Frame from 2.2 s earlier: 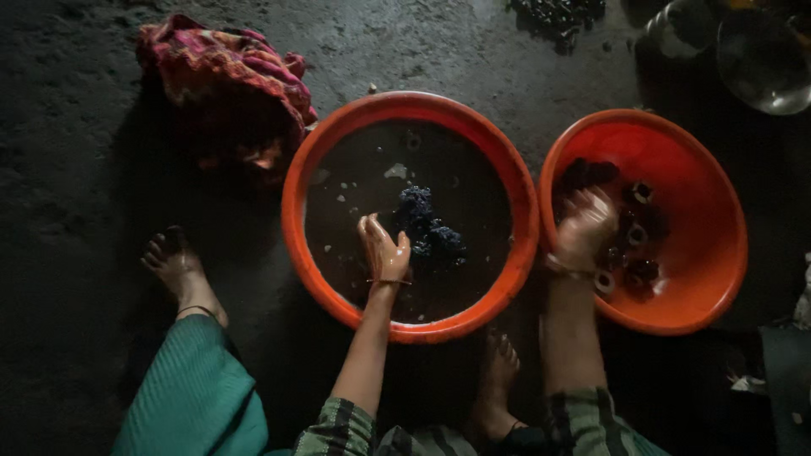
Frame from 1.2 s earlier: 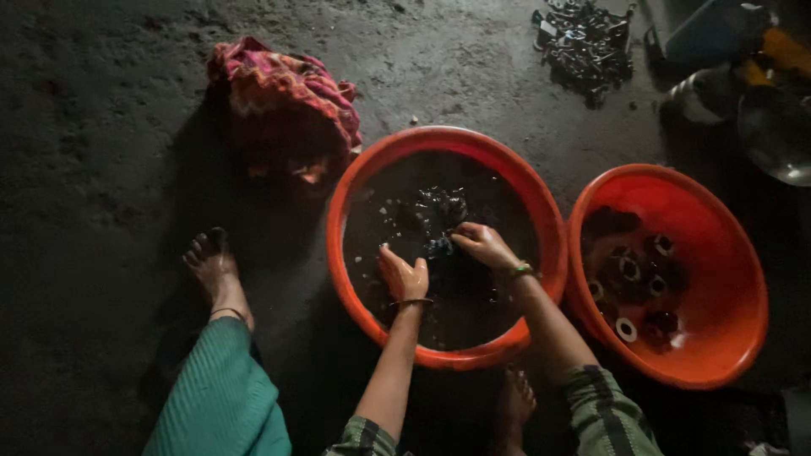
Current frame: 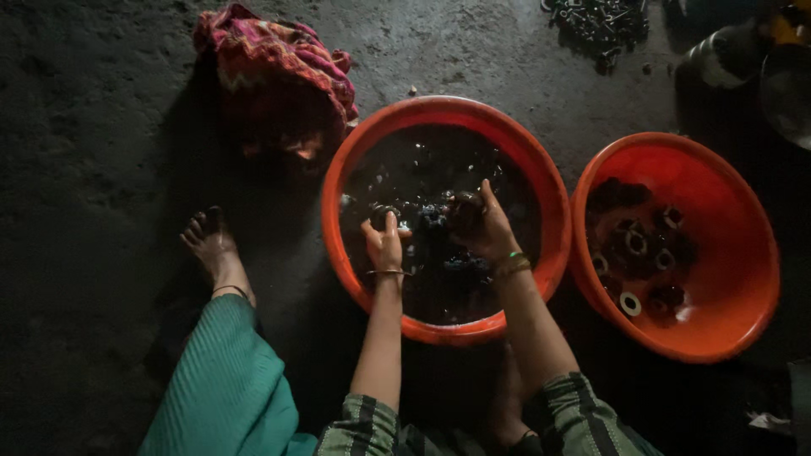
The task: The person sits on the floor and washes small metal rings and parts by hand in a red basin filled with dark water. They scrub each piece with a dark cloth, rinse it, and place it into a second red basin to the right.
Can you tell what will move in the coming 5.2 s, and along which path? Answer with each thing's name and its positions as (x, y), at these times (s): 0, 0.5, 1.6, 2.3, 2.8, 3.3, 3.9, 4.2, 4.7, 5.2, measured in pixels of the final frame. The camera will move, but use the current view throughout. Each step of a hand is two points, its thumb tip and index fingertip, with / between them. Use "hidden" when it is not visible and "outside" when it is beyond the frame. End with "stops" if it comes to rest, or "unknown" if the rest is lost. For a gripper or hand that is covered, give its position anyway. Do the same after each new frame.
dark blue scrubbing cloth: (464, 215) (441, 228) (466, 237) (477, 183) (440, 220) (428, 241) (442, 239) (450, 234) (448, 207) (459, 209)
dark round metal part with stem: (383, 218) (404, 229) (419, 231) (419, 230) (422, 237) (421, 244) (424, 240) (418, 241) (405, 246) (407, 241)
left hand: (391, 213)/(378, 209) (390, 210)/(397, 208) (415, 221)/(417, 228) (396, 213)/(413, 217) (397, 216)/(425, 218) (420, 226)/(429, 226) (422, 225)/(416, 240) (399, 221)/(407, 226) (388, 222)/(402, 227) (390, 217)/(399, 224)
right hand: (481, 184)/(454, 198) (445, 225)/(442, 209) (440, 224)/(438, 222) (469, 182)/(486, 171) (438, 225)/(446, 202) (440, 267)/(429, 251) (446, 229)/(438, 229) (455, 226)/(455, 215) (450, 221)/(447, 199) (428, 268)/(418, 245)

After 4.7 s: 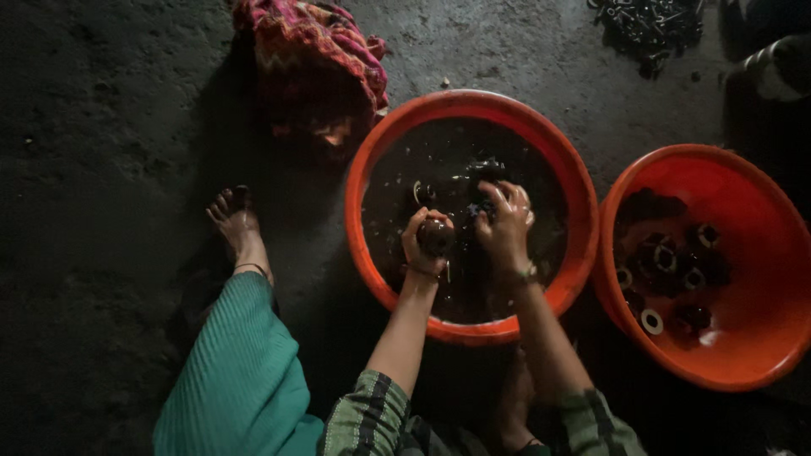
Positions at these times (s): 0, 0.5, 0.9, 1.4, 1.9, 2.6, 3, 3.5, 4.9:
dark blue scrubbing cloth: (483, 200) (494, 203) (494, 203) (482, 216) (491, 205) (491, 205) (491, 205) (491, 205) (480, 238)
dark round metal part with stem: (435, 236) (437, 230) (432, 228) (435, 221) (449, 225) (447, 240) (452, 236) (434, 227) (451, 239)
left hand: (419, 210)/(434, 217) (422, 206)/(430, 214) (411, 208)/(424, 210) (410, 206)/(434, 204) (435, 205)/(446, 210) (440, 209)/(446, 224) (444, 210)/(449, 226) (411, 209)/(419, 218) (433, 209)/(441, 224)
right hand: (482, 215)/(481, 192) (456, 259)/(449, 235) (485, 256)/(467, 229) (476, 199)/(477, 197) (456, 210)/(453, 210) (458, 263)/(457, 237) (499, 240)/(479, 239) (517, 203)/(498, 203) (499, 222)/(499, 211)

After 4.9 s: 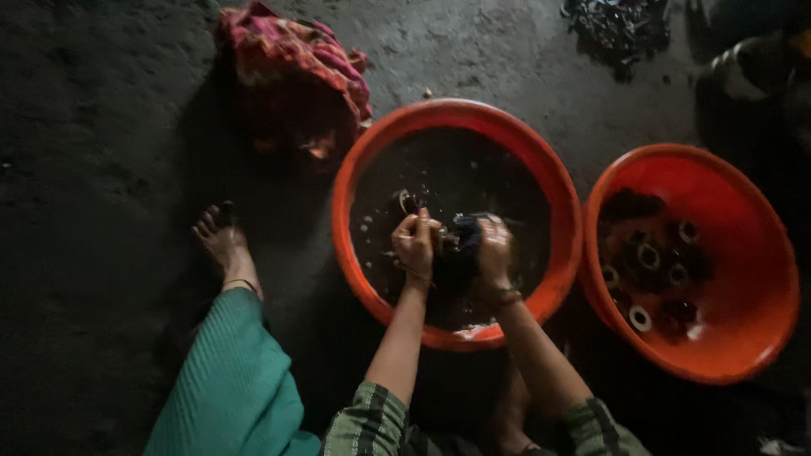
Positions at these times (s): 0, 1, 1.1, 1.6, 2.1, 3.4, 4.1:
dark blue scrubbing cloth: (469, 238) (463, 214) (448, 219) (465, 229) (454, 228) (477, 236) (479, 236)
dark round metal part with stem: (440, 239) (438, 224) (437, 228) (447, 227) (442, 230) (452, 238) (576, 222)
left hand: (422, 210)/(430, 225) (425, 209)/(430, 218) (425, 207)/(433, 223) (438, 213)/(445, 217) (435, 210)/(442, 229) (404, 204)/(415, 209) (448, 214)/(445, 201)
right hand: (487, 221)/(487, 211) (470, 226)/(467, 207) (454, 238)/(450, 225) (458, 231)/(450, 220) (441, 243)/(443, 227) (479, 223)/(476, 219) (581, 216)/(574, 208)

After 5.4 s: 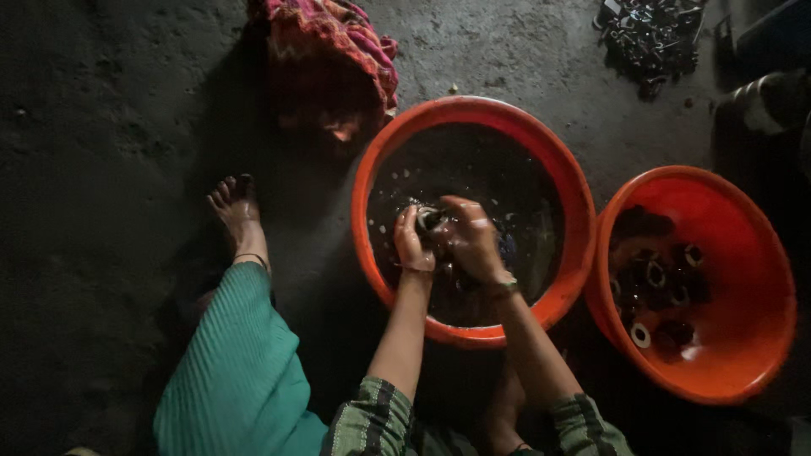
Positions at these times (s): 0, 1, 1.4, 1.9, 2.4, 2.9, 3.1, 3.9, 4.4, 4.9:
dark blue scrubbing cloth: (497, 241) (466, 234) (474, 243) (480, 244) (463, 182) (447, 209) (439, 227) (457, 228) (467, 221) (476, 187)
dark metal bushing with pale rim: (430, 222) (445, 240) (448, 234) (429, 232) (427, 231) (414, 224) (419, 224) (443, 228) (451, 213) (434, 238)
left hand: (412, 206)/(419, 205) (445, 224)/(445, 237) (434, 211)/(440, 221) (417, 213)/(428, 224) (417, 217)/(428, 224) (415, 214)/(418, 220) (422, 216)/(430, 221) (431, 212)/(435, 218) (449, 215)/(450, 204) (421, 212)/(432, 215)
right hand: (446, 229)/(451, 202) (460, 242)/(463, 242) (489, 205)/(483, 213) (492, 236)/(487, 239) (470, 179)/(477, 169) (454, 208)/(445, 199) (456, 224)/(448, 214) (476, 211)/(468, 213) (475, 205)/(469, 202) (464, 197)/(489, 176)

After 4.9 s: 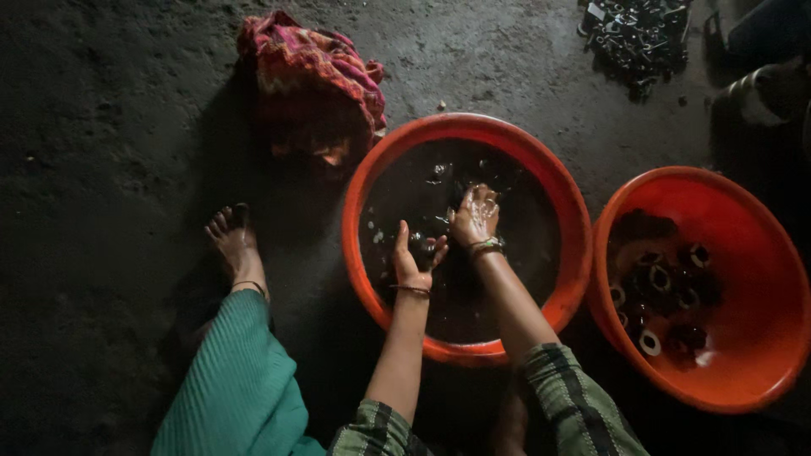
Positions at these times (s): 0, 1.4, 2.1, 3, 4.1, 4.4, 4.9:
dark blue scrubbing cloth: (461, 194) (464, 241) (462, 248) (462, 248) (456, 240) (457, 246) (548, 181)
dark metal bushing with pale rim: (423, 247) (437, 251) (428, 240) (645, 292) hidden hidden hidden
left hand: (408, 222)/(419, 225) (430, 229)/(433, 213) (410, 222)/(419, 209) (414, 222)/(426, 218) (405, 223)/(425, 210) (396, 228)/(405, 219) (395, 226)/(404, 218)
right hand: (451, 204)/(474, 181) (463, 236)/(451, 237) (461, 244)/(475, 221) (637, 290)/(655, 280) (451, 238)/(447, 220) (459, 259)/(469, 250) (610, 144)/(609, 151)

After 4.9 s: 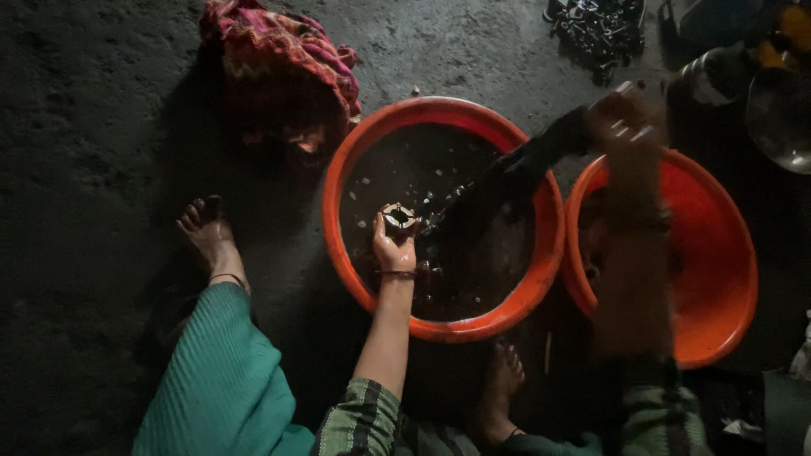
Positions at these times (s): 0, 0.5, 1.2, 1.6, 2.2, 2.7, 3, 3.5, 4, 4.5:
dark blue scrubbing cloth: (526, 162) (486, 173) (439, 203) (439, 207) (448, 207) (446, 204) (443, 201) (455, 205) (452, 205) (447, 198)
slotted metal ring bushing: (399, 220) (400, 221) (414, 233) (418, 240) (429, 240) (437, 235) (442, 231) (425, 219) (435, 228) (453, 219)
left hand: (376, 215)/(385, 206) (376, 215)/(389, 207) (388, 210)/(413, 219) (408, 209)/(423, 229) (430, 218)/(437, 222) (426, 215)/(431, 208) (439, 222)/(445, 219) (407, 209)/(425, 209) (428, 215)/(446, 214) (449, 224)/(455, 219)
right hand: (583, 123)/(582, 130) (547, 149)/(529, 149) (439, 241)/(434, 230) (431, 273)/(429, 258) (443, 258)/(433, 245) (430, 238)/(431, 235) (463, 213)/(447, 222) (454, 257)/(456, 248) (440, 236)/(447, 230) (465, 216)/(459, 212)

